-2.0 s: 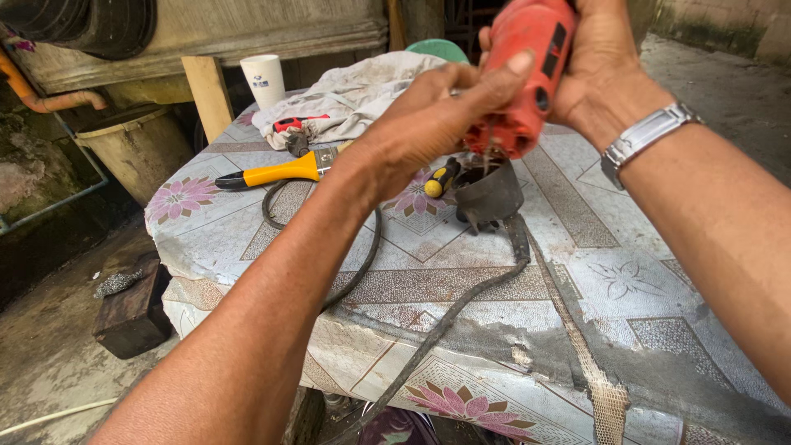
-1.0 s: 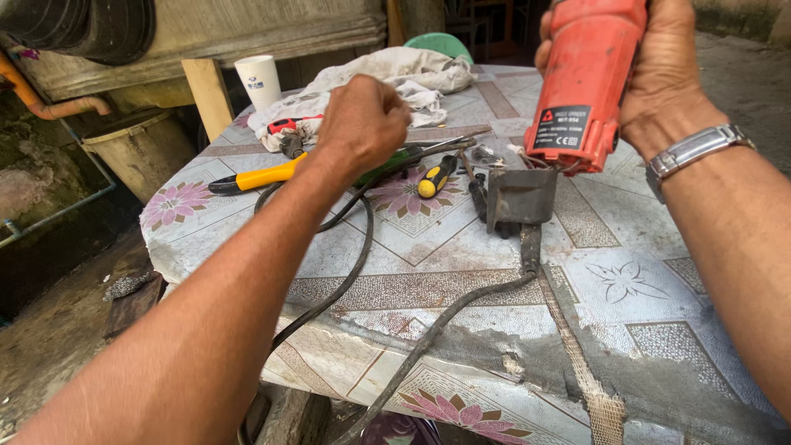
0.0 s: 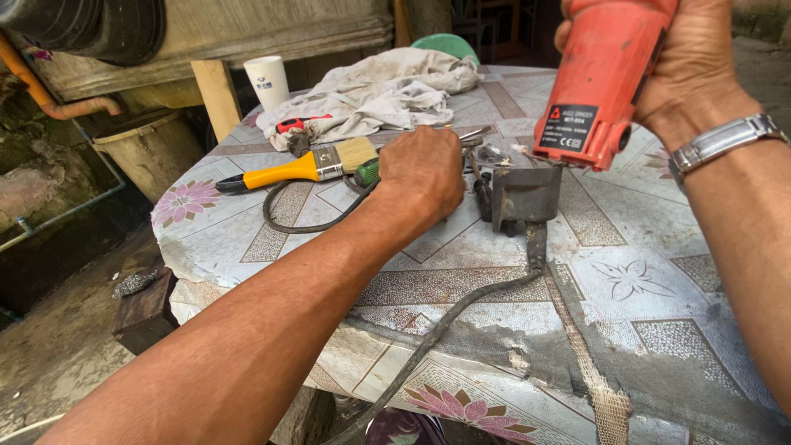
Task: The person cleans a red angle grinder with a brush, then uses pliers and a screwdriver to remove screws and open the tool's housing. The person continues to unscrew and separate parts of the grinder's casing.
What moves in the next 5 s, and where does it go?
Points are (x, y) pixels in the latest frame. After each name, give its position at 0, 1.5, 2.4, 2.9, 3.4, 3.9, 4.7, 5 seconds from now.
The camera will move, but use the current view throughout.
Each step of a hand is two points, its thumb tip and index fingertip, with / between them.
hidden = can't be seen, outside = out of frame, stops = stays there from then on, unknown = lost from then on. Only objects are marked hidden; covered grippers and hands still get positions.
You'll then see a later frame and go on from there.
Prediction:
red angle grinder: (601, 68) (588, 70) (571, 83) (568, 85) (569, 84) (572, 86) (564, 100) (563, 104)
black and yellow screwdriver: hidden (458, 5) (450, 36) (455, 13) (460, 10) (472, 4) outside (493, 3)
left hand: (438, 177)/(437, 167) outside (457, 51)/(436, 48) (459, 25)/(434, 30) (464, 24)/(437, 20) (468, 11)/(444, 10) outside/(440, 13) outside/(440, 22)
right hand: outside outside/(573, 11) outside outside outside outside outside/(544, 18) outside/(542, 23)

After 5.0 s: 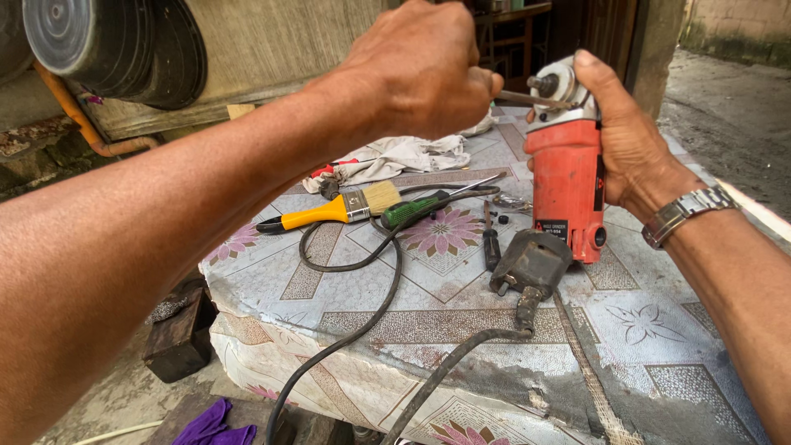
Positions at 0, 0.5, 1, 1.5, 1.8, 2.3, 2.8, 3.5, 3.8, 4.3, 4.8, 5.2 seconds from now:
red angle grinder: (566, 163) (573, 153) (572, 156) (551, 162) (535, 162) (475, 144) (463, 141) (506, 135) (516, 140) (525, 147) stops
black grinder rear cover with power cord: (533, 263) (533, 263) (533, 263) (533, 263) (533, 263) (529, 229) (519, 246) hidden hidden hidden hidden hidden
black and yellow screwdriver: (497, 93) (491, 90) (458, 30) (510, 25) (468, 42) (350, 107) (345, 126) (418, 165) (455, 178) (457, 203) stops
left hand: (490, 80)/(451, 101) (521, 64)/(470, 112) (461, 52)/(428, 101) (552, 97)/(532, 55) (517, 94)/(493, 98) (417, 104)/(410, 123) (410, 106)/(407, 125) (457, 173)/(446, 213) (451, 187)/(436, 201) (464, 216)/(439, 209) (468, 220)/(452, 198) (466, 216)/(461, 186)
right hand: (584, 57)/(543, 91) (623, 27)/(563, 68) (617, 41)/(550, 88) (613, 28)/(524, 79) (563, 128)/(517, 143) (506, 146)/(559, 132) (512, 110)/(492, 166) (552, 95)/(503, 106) (564, 96)/(524, 106) (576, 97)/(519, 116) (574, 93)/(521, 116) (571, 94)/(515, 123)

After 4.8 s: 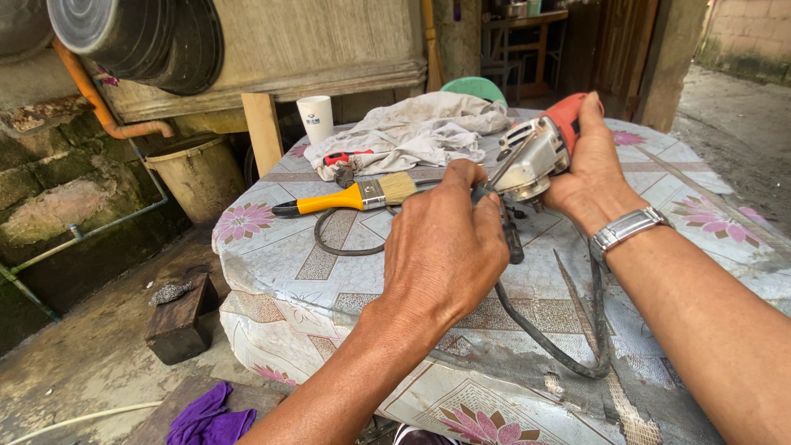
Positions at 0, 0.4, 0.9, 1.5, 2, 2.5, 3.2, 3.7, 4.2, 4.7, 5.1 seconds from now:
red angle grinder: (544, 143) (543, 144) (544, 147) (542, 150) (543, 153) (545, 149) (543, 150) (537, 153) (540, 155) stops
black and yellow screwdriver: (484, 189) (486, 186) (490, 184) (492, 184) (478, 209) (482, 197) (478, 195) (463, 195) (466, 208) stops
left hand: (493, 202)/(477, 181) (492, 197)/(488, 170) (496, 199)/(489, 171) (485, 204)/(469, 198) (477, 188)/(491, 200) (479, 187)/(487, 200) (481, 179)/(481, 196) (478, 206)/(453, 222) (488, 220)/(461, 230) (483, 223)/(453, 229) (494, 215)/(461, 232)
right hand: (596, 92)/(542, 111) (594, 92)/(536, 118) (590, 92)/(527, 120) (540, 112)/(536, 124) (548, 105)/(528, 125) (547, 109)/(536, 126) (551, 109)/(532, 128) (551, 108)/(533, 126) (550, 112)/(539, 129) stops

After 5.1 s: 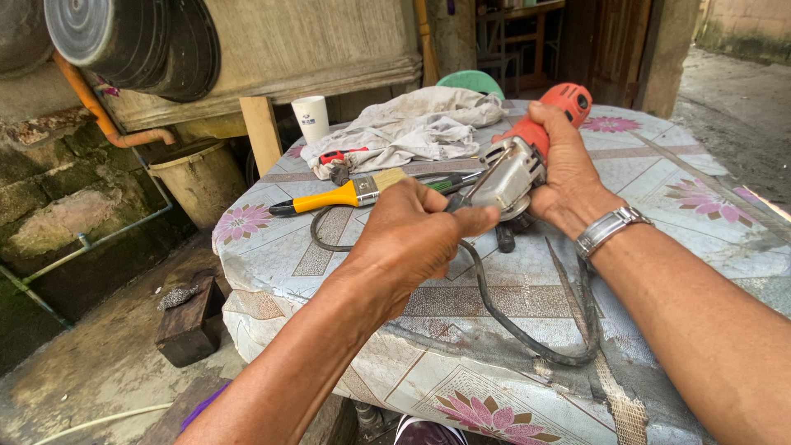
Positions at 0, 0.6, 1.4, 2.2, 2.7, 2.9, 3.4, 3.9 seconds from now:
red angle grinder: (525, 148) (523, 147) (525, 143) (529, 141) (532, 142) (534, 140) (533, 148) (512, 127)
black and yellow screwdriver: (456, 203) (460, 217) (445, 194) (485, 133) (502, 134) (507, 134) (478, 128) (408, 163)
left hand: (479, 204)/(448, 224) (455, 191)/(471, 236) (484, 194)/(464, 224) (506, 146)/(487, 161) (514, 149)/(489, 152) (520, 150)/(493, 136) (496, 135)/(488, 152) (436, 167)/(424, 185)
right hand: (535, 103)/(523, 122) (532, 101)/(519, 121) (536, 98)/(522, 118) (530, 103)/(516, 123) (529, 102)/(523, 123) (533, 102)/(525, 120) (546, 94)/(520, 115) (546, 99)/(521, 105)

